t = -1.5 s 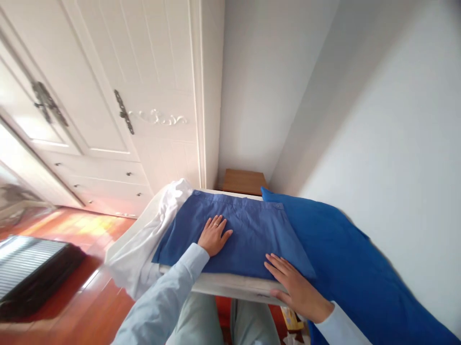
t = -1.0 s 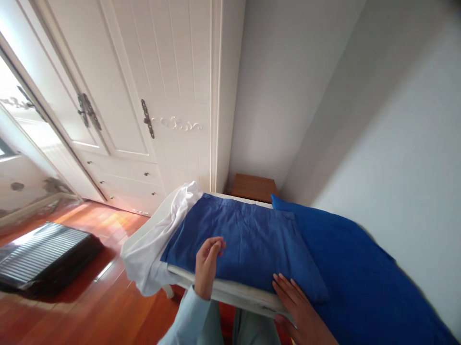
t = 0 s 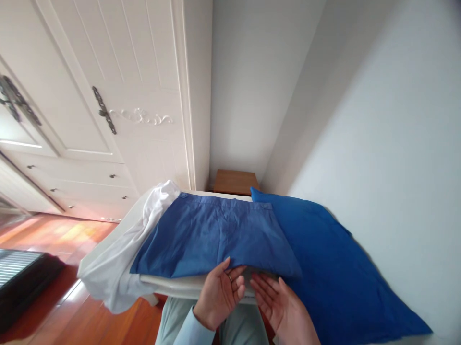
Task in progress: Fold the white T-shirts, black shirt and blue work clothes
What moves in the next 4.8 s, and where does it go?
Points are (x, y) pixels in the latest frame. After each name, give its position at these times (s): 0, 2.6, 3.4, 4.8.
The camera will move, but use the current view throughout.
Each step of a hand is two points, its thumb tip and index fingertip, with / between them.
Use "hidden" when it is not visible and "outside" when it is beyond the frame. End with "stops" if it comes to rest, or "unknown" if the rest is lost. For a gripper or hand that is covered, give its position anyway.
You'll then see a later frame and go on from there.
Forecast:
folded slate-blue work garment: (220, 237) (307, 246) (313, 255) (313, 255)
left hand: (232, 260)/(240, 264) (266, 190)/(260, 182) (286, 212)/(284, 204) (224, 206)/(221, 200)
right hand: (280, 279)/(262, 275) (381, 303)/(382, 307) (307, 218)/(310, 212) (309, 219)/(312, 215)

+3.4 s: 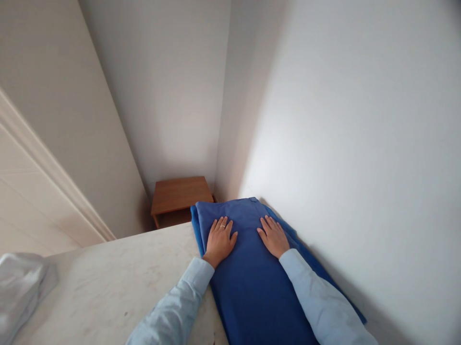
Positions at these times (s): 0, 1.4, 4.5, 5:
white T-shirt with CHINA print: (20, 292) (20, 292) outside outside
left hand: (235, 232)/(233, 221) (138, 271)/(135, 257) outside (82, 344)/(77, 317)
right hand: (258, 229)/(260, 219) (261, 229)/(263, 219) (203, 241)/(205, 235) (234, 271)/(242, 263)

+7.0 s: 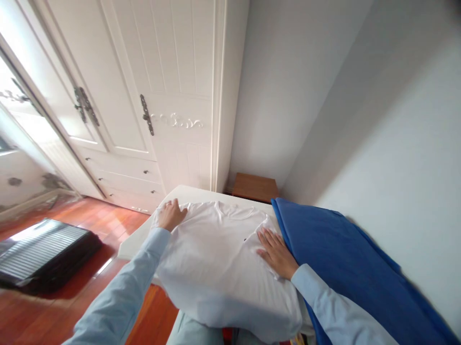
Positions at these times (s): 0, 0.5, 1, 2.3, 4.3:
white T-shirt with CHINA print: (225, 264) (225, 266) (230, 271) (230, 255) (225, 261)
left hand: (185, 208)/(179, 202) (167, 211)/(167, 212) (211, 231)/(212, 225) unknown
right hand: (258, 250)/(256, 233) (259, 252)/(257, 234) (258, 251)/(258, 234) (256, 217)/(256, 207) unknown

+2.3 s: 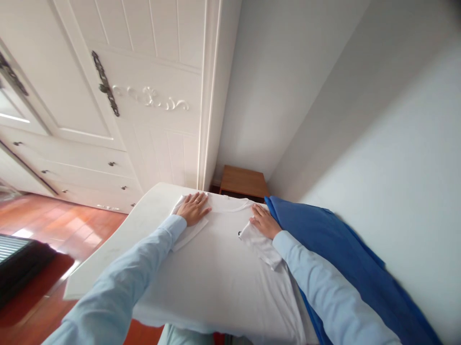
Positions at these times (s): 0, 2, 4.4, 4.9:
white T-shirt with CHINA print: (223, 264) (218, 273) (225, 295) (225, 254)

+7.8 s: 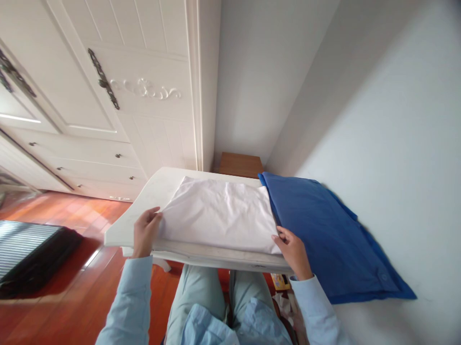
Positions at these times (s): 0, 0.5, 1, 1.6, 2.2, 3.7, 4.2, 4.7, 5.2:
left hand: (162, 212)/(160, 208) (158, 217)/(156, 210) (152, 220)/(151, 210) (207, 221)/(204, 205) (208, 193)/(205, 183) (233, 194)/(234, 203) (262, 251)/(261, 253) (267, 269)/(272, 275) (279, 289)/(285, 296)
right hand: (273, 235)/(274, 228) (278, 241)/(277, 230) (282, 248)/(284, 230) (242, 246)/(241, 226) (234, 216)/(233, 198) (240, 210)/(239, 212) (261, 253)/(256, 246) (270, 271)/(265, 263) (275, 291)/(263, 272)

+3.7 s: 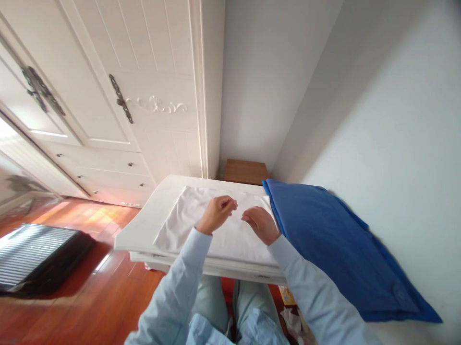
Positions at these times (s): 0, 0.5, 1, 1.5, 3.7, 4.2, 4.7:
left hand: (233, 202)/(235, 210) (259, 260)/(260, 261) (265, 278)/(270, 284) (278, 300)/(284, 308) (269, 260)/(277, 261) (274, 276)/(280, 258) (267, 284)/(279, 268)
right hand: (241, 217)/(241, 219) (259, 262)/(254, 254) (268, 280)/(264, 272) (274, 302)/(263, 282) unknown

